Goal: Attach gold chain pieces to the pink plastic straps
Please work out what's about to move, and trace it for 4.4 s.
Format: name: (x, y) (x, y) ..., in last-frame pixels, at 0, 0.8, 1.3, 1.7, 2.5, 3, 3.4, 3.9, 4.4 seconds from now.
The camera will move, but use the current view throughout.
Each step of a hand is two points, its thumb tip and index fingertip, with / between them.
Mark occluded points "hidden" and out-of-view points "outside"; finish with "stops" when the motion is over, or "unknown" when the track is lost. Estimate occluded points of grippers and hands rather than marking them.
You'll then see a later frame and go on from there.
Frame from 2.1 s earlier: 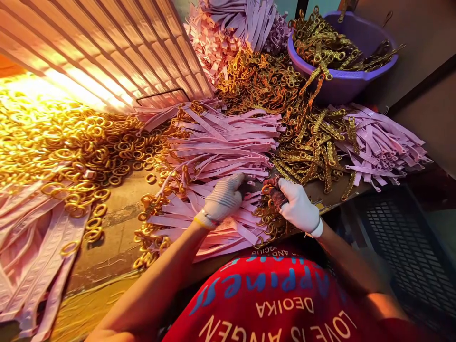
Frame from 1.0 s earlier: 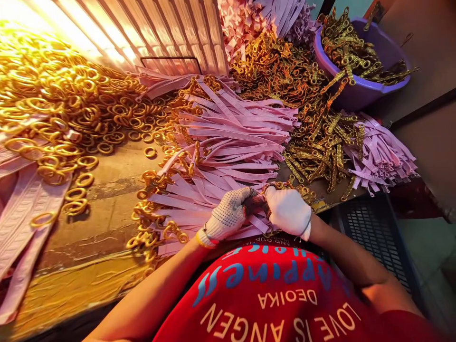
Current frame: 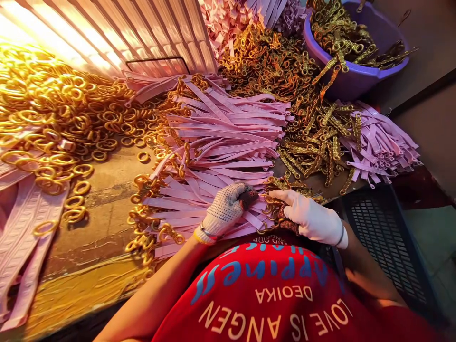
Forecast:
gold chain piece: hidden (286, 187) (261, 187) (263, 187) (268, 193) (280, 169) (269, 202) (267, 183) (262, 184)
pink plastic strap: hidden hidden hidden hidden hidden hidden (211, 169) (211, 171) (204, 179)
left hand: (257, 194)/(255, 196) (232, 191)/(233, 174) (244, 198)/(236, 172) (253, 203)/(253, 187) (263, 206)/(260, 173) (260, 175)/(263, 173) (257, 173)/(257, 174) (253, 173)/(250, 181) (256, 191)/(250, 200)
right hand: (282, 223)/(282, 223) (302, 196)/(293, 189) (247, 205)/(245, 181) (254, 202)/(252, 184) (268, 217)/(266, 210) (281, 179)/(278, 179) (280, 215)/(269, 204) (277, 196)/(266, 189) (268, 192)/(267, 196)

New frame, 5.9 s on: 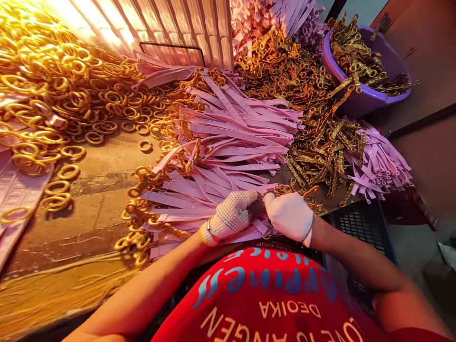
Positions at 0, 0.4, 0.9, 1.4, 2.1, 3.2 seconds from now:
gold chain piece: (269, 195) (286, 197) hidden hidden hidden hidden
left hand: (260, 205)/(260, 212) (249, 179)/(254, 177) (256, 152)/(256, 145) (248, 192)/(251, 186) (232, 204)/(248, 188) (247, 201)/(254, 195)
right hand: (272, 204)/(272, 206) (296, 207)/(296, 201) (278, 207)/(277, 189) (310, 164)/(308, 161) (291, 230)/(277, 216) (292, 206)/(286, 201)

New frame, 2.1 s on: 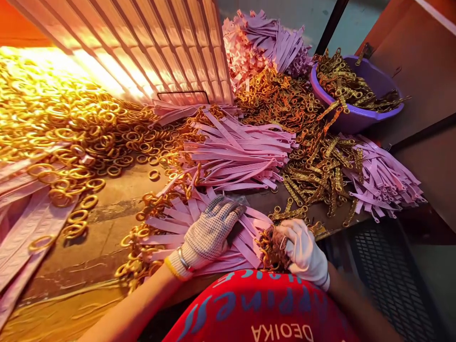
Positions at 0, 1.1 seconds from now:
left hand: (228, 227)/(244, 210) (241, 224)/(249, 217)
right hand: (287, 255)/(271, 239) (287, 228)/(281, 222)

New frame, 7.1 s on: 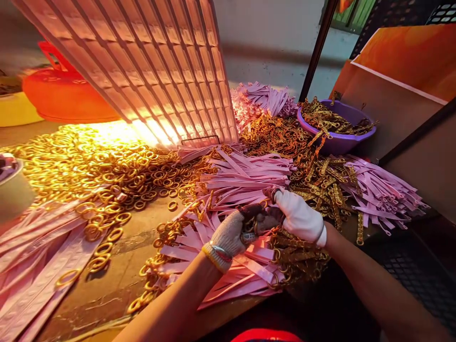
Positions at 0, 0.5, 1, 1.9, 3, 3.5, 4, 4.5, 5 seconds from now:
gold chain piece: (269, 200) (271, 215) (276, 209) (284, 199) (269, 218) (271, 226) hidden hidden hidden
gold chain piece: hidden hidden hidden hidden hidden hidden (291, 199) (275, 204) (268, 217)
pink plastic strap: hidden hidden hidden (258, 213) (224, 215) (226, 214) hidden hidden hidden
left hand: (263, 208)/(262, 212) (269, 216)/(264, 215) (268, 217)/(262, 219) (267, 201)/(265, 205) (267, 227)/(264, 231) (269, 228)/(265, 231) (258, 210)/(262, 209) (261, 211)/(262, 206) (268, 218)/(262, 232)
right hand: (277, 212)/(266, 200) (273, 225)/(269, 220) (260, 236)/(261, 226) (293, 211)/(282, 204) (282, 227)/(273, 223) (282, 230)/(278, 229) (298, 201)/(294, 203) (270, 215)/(265, 204) (268, 218)/(259, 210)

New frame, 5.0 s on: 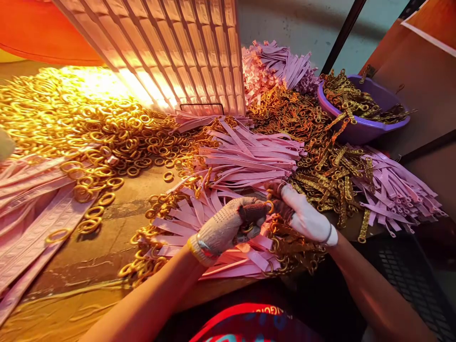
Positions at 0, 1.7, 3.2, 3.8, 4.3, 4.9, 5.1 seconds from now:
gold chain piece: (271, 205) (296, 173) (274, 206) (272, 210) (280, 222) hidden hidden
pink plastic strap: hidden (224, 194) (225, 199) (222, 198) (225, 204) hidden hidden
left hand: (271, 206)/(262, 220) (262, 215)/(270, 214) (276, 216)/(267, 220) (275, 218)/(268, 223) (266, 205)/(266, 206) (249, 222)/(257, 219) (256, 213)/(251, 221)
right hand: (271, 206)/(261, 195) (301, 191)/(298, 172) (277, 219)/(275, 216) (280, 218)/(276, 212) (286, 228)/(284, 224) (295, 192)/(291, 187) (301, 194)/(298, 192)

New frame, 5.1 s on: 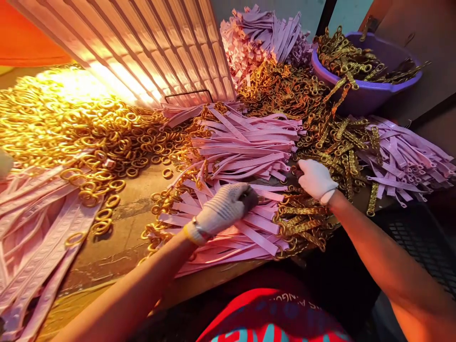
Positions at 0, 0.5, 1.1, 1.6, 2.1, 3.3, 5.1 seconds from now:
gold chain piece: (294, 174) (264, 187) (272, 186) (296, 159) (272, 189) (277, 194) hidden
pink plastic strap: hidden hidden hidden (232, 160) (223, 179) (231, 185) hidden
left hand: (258, 198)/(254, 206) (260, 190)/(261, 196) (268, 178)/(266, 186) (281, 163)/(283, 160) (270, 189)/(262, 200) (266, 204)/(270, 207) (260, 180)/(261, 191)
right hand: (304, 174)/(300, 173) (276, 200)/(266, 188) (272, 195)/(271, 197) (301, 169)/(292, 161) (280, 199)/(274, 198) (284, 206)/(280, 203) (264, 173)/(263, 164)

